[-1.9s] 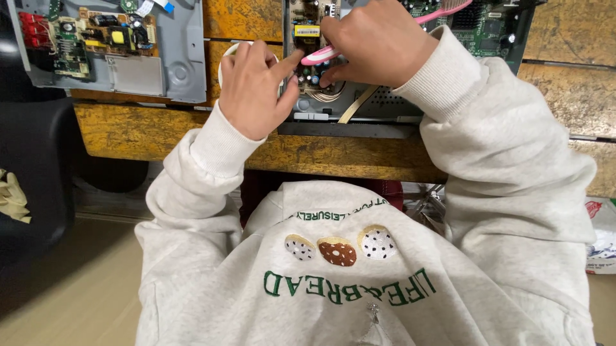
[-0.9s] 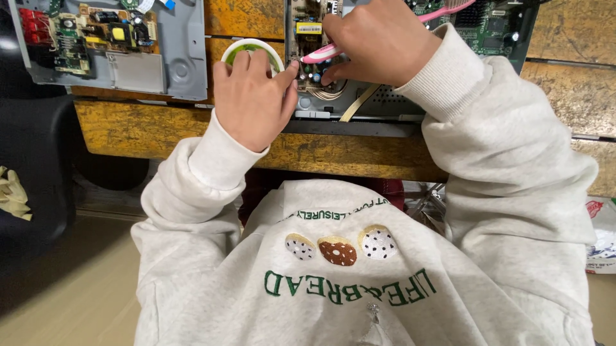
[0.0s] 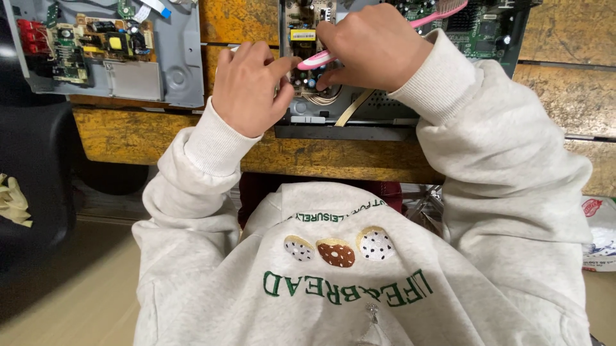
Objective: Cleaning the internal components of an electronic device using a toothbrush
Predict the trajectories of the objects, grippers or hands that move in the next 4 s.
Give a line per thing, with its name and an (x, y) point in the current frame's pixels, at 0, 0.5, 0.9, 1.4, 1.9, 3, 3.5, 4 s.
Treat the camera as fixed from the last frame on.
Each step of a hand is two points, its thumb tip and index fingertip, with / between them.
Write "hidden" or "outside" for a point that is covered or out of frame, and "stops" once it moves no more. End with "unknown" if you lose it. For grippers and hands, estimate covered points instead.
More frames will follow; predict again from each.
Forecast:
left hand: (287, 79)/(295, 61) (287, 78)/(297, 60) (286, 84)/(290, 76) (286, 87)/(281, 84) (288, 88)/(293, 78) (275, 74)/(282, 81) (285, 86)/(281, 80) (284, 72)/(283, 75)

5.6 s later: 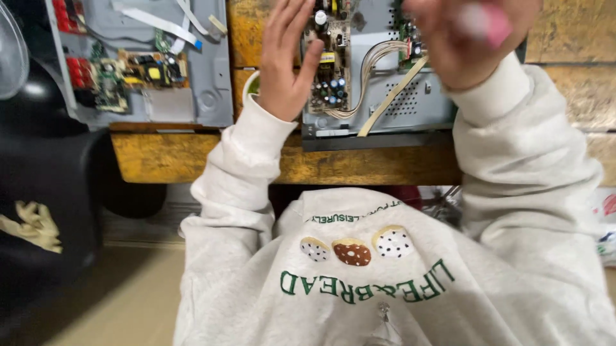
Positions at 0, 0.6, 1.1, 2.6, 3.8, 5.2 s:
pink and white toothbrush: hidden (354, 91) (333, 95) (349, 96) stops
left hand: (319, 42)/(309, 3) (293, 79)/(278, 19) (325, 88)/(325, 29) (305, 82)/(303, 30) (309, 88)/(302, 33) (308, 89)/(302, 35)

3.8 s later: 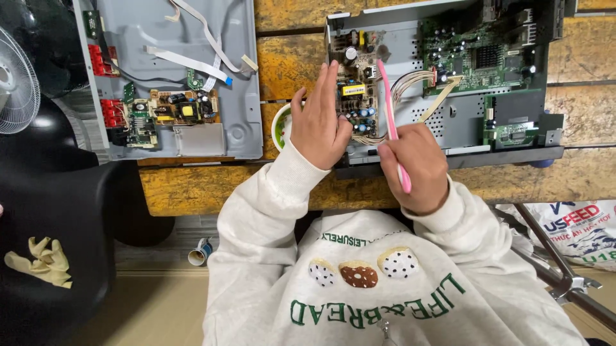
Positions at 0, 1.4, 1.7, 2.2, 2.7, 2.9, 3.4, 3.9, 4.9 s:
pink and white toothbrush: (391, 125) (386, 125) (384, 125) (383, 126) (382, 127) (382, 125) (382, 125) (383, 126) (368, 115)
right hand: (383, 145)/(384, 151) (374, 149)/(379, 157) (372, 149)/(378, 158) (372, 148)/(377, 156) (368, 148)/(374, 159) (367, 149)/(374, 160) (369, 150)/(375, 158) (369, 149)/(375, 158) (357, 141)/(362, 136)

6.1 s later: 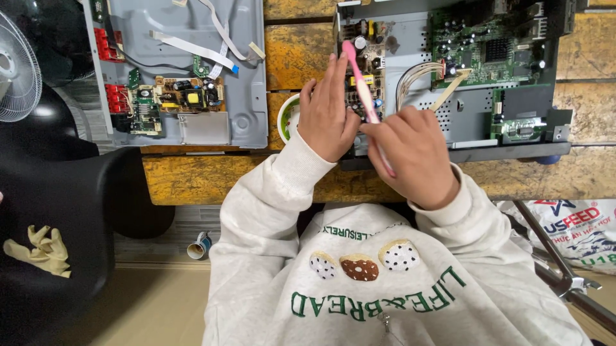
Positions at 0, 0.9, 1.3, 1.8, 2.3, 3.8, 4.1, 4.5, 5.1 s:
pink and white toothbrush: (370, 108) (394, 88) (403, 93) (432, 96) (409, 108) (485, 81) (496, 90) (482, 94) (484, 113)
right hand: (368, 134)/(369, 135) (403, 98)/(410, 101) (411, 99)/(418, 103) (439, 93)/(449, 113) (429, 114)/(433, 125) (506, 86)/(497, 105) (531, 91)/(508, 101) (503, 94)/(484, 113) (512, 118)/(493, 133)

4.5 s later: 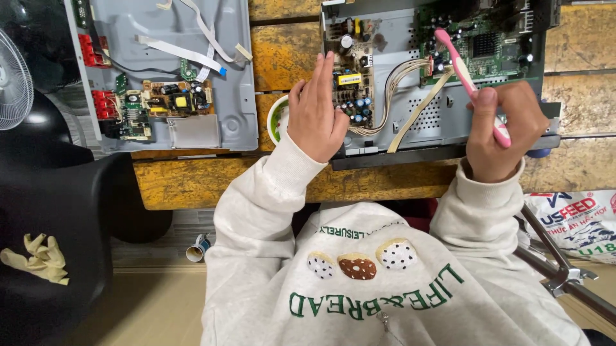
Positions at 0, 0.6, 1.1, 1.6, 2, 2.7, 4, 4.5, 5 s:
pink and white toothbrush: (471, 87) (474, 106) (462, 92) (479, 100) (475, 98) (475, 96) (473, 95) (485, 96) (465, 79)
right hand: (491, 87)/(474, 106) (501, 110)/(484, 126) (481, 96)/(474, 116) (511, 102)/(489, 114) (500, 96)/(481, 115) (505, 98)/(487, 119) (488, 99)/(484, 119) (502, 104)/(490, 110) (453, 108)/(469, 91)

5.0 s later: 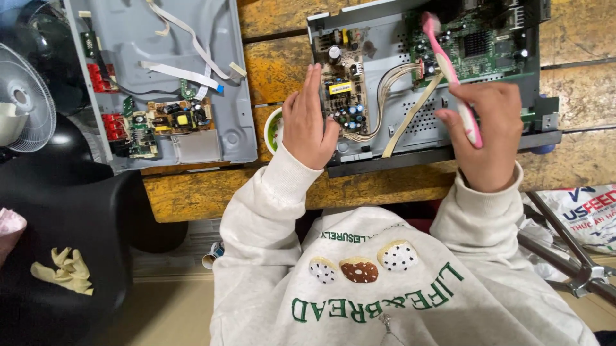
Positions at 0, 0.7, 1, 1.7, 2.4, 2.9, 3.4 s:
pink and white toothbrush: (452, 80) (461, 76) (473, 75) (535, 67) (481, 78) (474, 80) (383, 90)
left hand: (327, 117)/(319, 70) (327, 118)/(319, 70) (327, 118)/(320, 70) (329, 115)/(319, 69) (372, 223)/(420, 230) unknown
right hand: (442, 109)/(458, 92) (454, 91)/(458, 89) (474, 86)/(474, 86) (521, 85)/(525, 80) (499, 87)/(483, 92) (485, 96)/(472, 97) (400, 113)/(389, 102)

